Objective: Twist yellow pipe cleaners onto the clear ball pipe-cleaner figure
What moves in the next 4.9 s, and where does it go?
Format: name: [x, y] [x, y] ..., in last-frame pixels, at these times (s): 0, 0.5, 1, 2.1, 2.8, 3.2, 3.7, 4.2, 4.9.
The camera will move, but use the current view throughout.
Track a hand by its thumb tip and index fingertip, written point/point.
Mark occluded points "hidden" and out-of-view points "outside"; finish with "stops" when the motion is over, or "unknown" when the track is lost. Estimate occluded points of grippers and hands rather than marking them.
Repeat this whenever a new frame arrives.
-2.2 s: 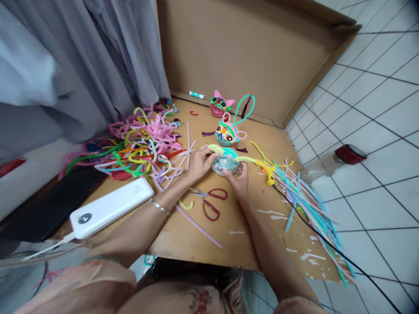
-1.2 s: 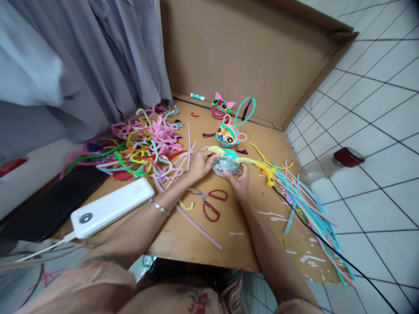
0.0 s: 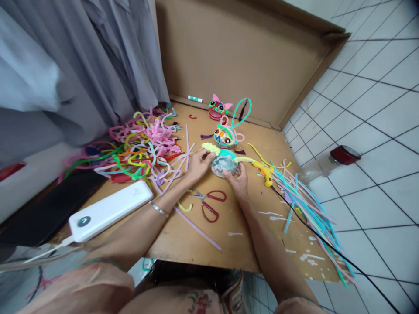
twisted pale yellow pipe-cleaner wing: [211, 147] [211, 149] [211, 149] [224, 163] [222, 165] [223, 168] [223, 168] [224, 164] [224, 169]
left hand: [215, 153]/[209, 160] [217, 154]/[213, 159] [217, 154]/[212, 160] [228, 170]/[220, 176] [228, 169]/[220, 176] [230, 173]/[222, 180] [229, 173]/[220, 180] [230, 169]/[219, 175] [225, 162]/[219, 172]

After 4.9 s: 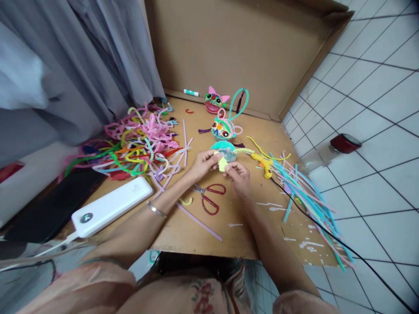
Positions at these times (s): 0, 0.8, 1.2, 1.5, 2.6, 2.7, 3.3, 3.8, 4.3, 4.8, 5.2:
twisted pale yellow pipe-cleaner wing: [222, 162] [224, 158] [225, 158] [225, 158] [227, 158] [227, 157] [221, 161] [220, 170] [221, 168] [219, 170] [220, 172]
left hand: [223, 155]/[217, 165] [227, 161]/[220, 167] [227, 163]/[221, 168] [228, 161]/[222, 167] [227, 159]/[221, 164] [226, 158]/[221, 163] [224, 159]/[220, 166] [218, 171]/[219, 172] [219, 171]/[220, 172] [215, 172]/[215, 173] [216, 175]/[215, 175]
right hand: [226, 167]/[227, 170] [230, 165]/[229, 167] [229, 165]/[230, 168] [229, 165]/[230, 167] [227, 165]/[228, 171] [228, 164]/[229, 171] [231, 167]/[228, 167] [223, 169]/[222, 171] [226, 170]/[223, 175] [221, 172]/[219, 175] [225, 174]/[221, 180]

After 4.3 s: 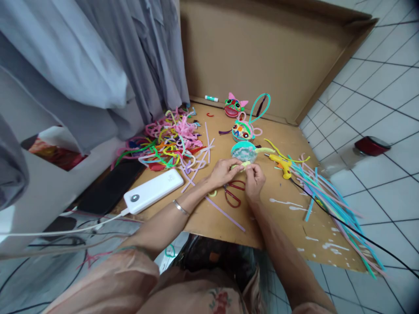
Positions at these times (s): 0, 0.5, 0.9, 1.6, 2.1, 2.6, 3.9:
left hand: [243, 168]/[242, 169] [239, 168]/[237, 169] [240, 171]/[237, 172] [241, 168]/[240, 171] [244, 169]/[241, 170] [241, 169]/[239, 172] [179, 107]/[176, 106]

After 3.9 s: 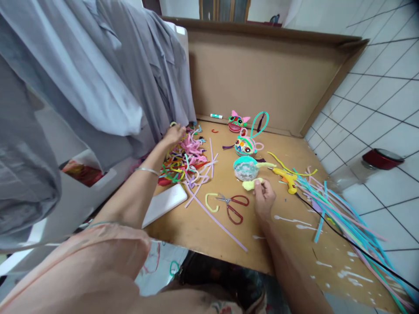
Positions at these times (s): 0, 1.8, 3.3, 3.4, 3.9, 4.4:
twisted pale yellow pipe-cleaner wing: [249, 184] [247, 185] [242, 187] [243, 189] [211, 171] [221, 158]
long pale yellow pipe cleaners: hidden hidden [196, 149] [212, 183] [183, 187] [220, 189]
left hand: [185, 127]/[182, 126] [171, 133]/[169, 136] [193, 106]/[199, 87] [219, 148]/[228, 138] [185, 161]/[177, 138] [222, 158]/[212, 142]
right hand: [258, 180]/[255, 186] [253, 182]/[251, 186] [248, 182]/[245, 182] [245, 183]/[244, 183] [211, 169]/[212, 163] [216, 172]/[214, 178]

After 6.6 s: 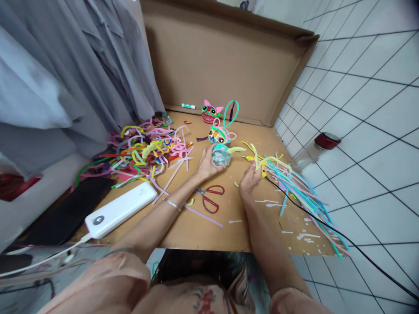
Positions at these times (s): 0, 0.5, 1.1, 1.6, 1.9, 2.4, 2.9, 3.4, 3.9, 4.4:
long pale yellow pipe cleaners: [258, 161] [247, 163] [235, 165] [248, 163] [247, 166] [216, 173] [199, 167] [221, 159] [213, 162] [210, 169]
red-handled scissors: [209, 196] [209, 196] [209, 196] [216, 194] [234, 197] [242, 190] stops
left hand: [224, 167]/[217, 145] [221, 164]/[213, 143] [211, 162]/[206, 150] [211, 194]/[217, 189] [231, 193]/[235, 192] [216, 164]/[216, 168] [192, 150]/[194, 155] [176, 150]/[179, 151] [189, 152]/[171, 136] [205, 161]/[207, 166]

